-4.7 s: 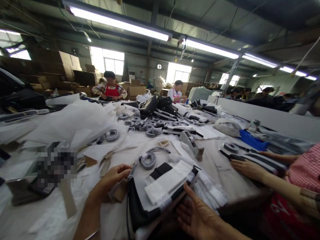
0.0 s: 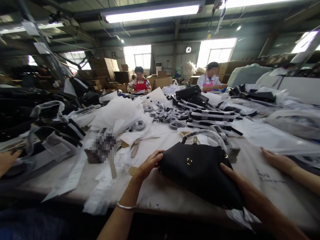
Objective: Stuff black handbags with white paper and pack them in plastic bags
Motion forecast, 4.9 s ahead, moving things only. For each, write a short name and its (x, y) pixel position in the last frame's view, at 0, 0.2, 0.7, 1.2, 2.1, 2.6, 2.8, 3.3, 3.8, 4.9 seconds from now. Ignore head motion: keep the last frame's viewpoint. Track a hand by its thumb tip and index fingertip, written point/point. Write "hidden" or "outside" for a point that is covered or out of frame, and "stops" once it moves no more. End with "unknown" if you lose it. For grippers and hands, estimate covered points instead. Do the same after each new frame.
black handbag with gold clasp: (198, 171) (196, 169) (180, 168) (173, 171) (175, 169) (171, 172) (169, 171) (166, 160) (171, 158) (182, 167)
thin white wrapping sheet: hidden hidden hidden hidden hidden hidden hidden hidden (139, 131) (171, 153)
left hand: (162, 153)/(165, 151) (161, 158)/(160, 150) (168, 184)/(164, 157) (168, 195)/(173, 173) (168, 184)/(174, 172) (159, 187)/(155, 172) (159, 187)/(159, 171) (143, 147)/(144, 147) (142, 131)/(140, 130) (163, 171)/(173, 162)
right hand: (220, 164)/(212, 162) (217, 161)/(208, 163) (187, 174)/(182, 154) (192, 201)/(172, 170) (167, 188)/(164, 166) (159, 198)/(150, 172) (151, 189)/(145, 172) (155, 184)/(149, 169) (155, 183)/(149, 168) (159, 176)/(158, 168)

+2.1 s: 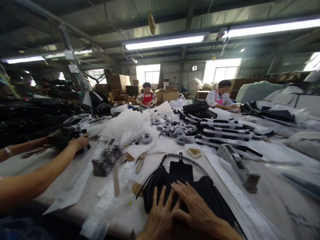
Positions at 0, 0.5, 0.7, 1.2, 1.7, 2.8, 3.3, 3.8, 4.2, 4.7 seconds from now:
black handbag with gold clasp: (184, 193) (181, 195) (181, 194) (177, 185) (179, 183) (191, 194) (181, 194) (183, 194) stops
thin white wrapping sheet: hidden hidden hidden hidden (145, 144) (179, 173) (178, 183) (180, 181) (182, 174) (181, 179)
left hand: (174, 211)/(181, 197) (165, 214)/(161, 193) (165, 213)/(165, 193) (149, 162)/(150, 162) (148, 144)/(146, 143) (169, 193)/(180, 184) (170, 203)/(182, 196) (180, 206)/(186, 198) (176, 207)/(185, 201) (175, 206)/(185, 199)
right hand: (174, 216)/(171, 188) (164, 228)/(155, 193) (156, 215)/(150, 192) (160, 209)/(154, 189) (161, 208)/(154, 187) (165, 200)/(164, 189) (191, 213)/(187, 212) (189, 233)/(184, 234) (160, 185)/(161, 185) (176, 182)/(174, 184)

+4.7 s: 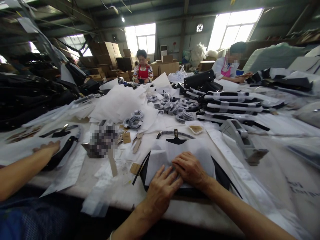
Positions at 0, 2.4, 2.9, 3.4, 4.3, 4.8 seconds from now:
black handbag with gold clasp: (184, 172) (173, 152) (173, 151) (179, 158) (182, 175) (182, 173)
thin white wrapping sheet: (181, 159) (168, 153) (159, 156) (180, 165) (183, 177) (185, 180)
left hand: (174, 185)/(184, 178) (180, 158)/(172, 153) (179, 154)/(171, 155) (178, 154)/(173, 157) (166, 155)/(169, 150) (178, 169)/(184, 176)

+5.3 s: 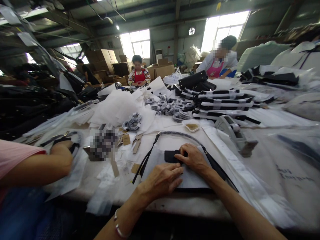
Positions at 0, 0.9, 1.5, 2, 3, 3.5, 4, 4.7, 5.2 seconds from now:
black handbag with gold clasp: (179, 168) (178, 170) (179, 169) (180, 171) (180, 161) (182, 165) (182, 164) (177, 163) (177, 159)
left hand: (181, 181)/(184, 174) (186, 194)/(183, 176) (189, 199)/(179, 185) (188, 190)/(183, 179) (180, 174)/(179, 182) (191, 184)/(187, 160) (187, 183)/(188, 167) (189, 174)/(189, 169) (173, 166)/(165, 163)
right hand: (176, 154)/(182, 157) (181, 171)/(177, 174) (178, 171)/(181, 177) (180, 171)/(179, 167) (177, 163)/(172, 153) (182, 163)/(174, 152) (186, 167)/(182, 153) (177, 159)/(172, 150) (180, 161)/(172, 153)

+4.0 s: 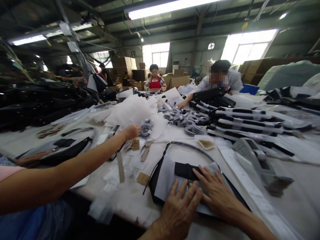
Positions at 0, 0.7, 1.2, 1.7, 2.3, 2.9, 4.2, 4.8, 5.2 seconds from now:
black handbag with gold clasp: (193, 185) (186, 182) (186, 177) (186, 177) (187, 178) (188, 177) (190, 183) stops
folded white paper strip: hidden hidden (154, 123) (154, 123) (152, 124) (160, 127) (206, 179) (195, 188) (193, 187)
left hand: (198, 212)/(201, 191) (200, 200)/(201, 193) (184, 186)/(174, 179) (152, 137)/(156, 132) (148, 129)/(150, 130) (145, 128)/(147, 127) (187, 187)/(199, 178) (174, 185)/(194, 180) (171, 183)/(193, 180)
right hand: (197, 190)/(193, 172) (188, 179)/(183, 166) (190, 181)/(182, 170) unknown

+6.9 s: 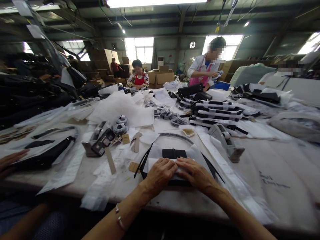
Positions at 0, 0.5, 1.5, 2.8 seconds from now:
left hand: (176, 171)/(178, 168) (169, 167)/(176, 163) (178, 182)/(179, 166) (180, 187)/(183, 168)
right hand: (180, 172)/(174, 162) (180, 170)/(175, 160) (181, 175)/(175, 164) (177, 176)/(178, 169)

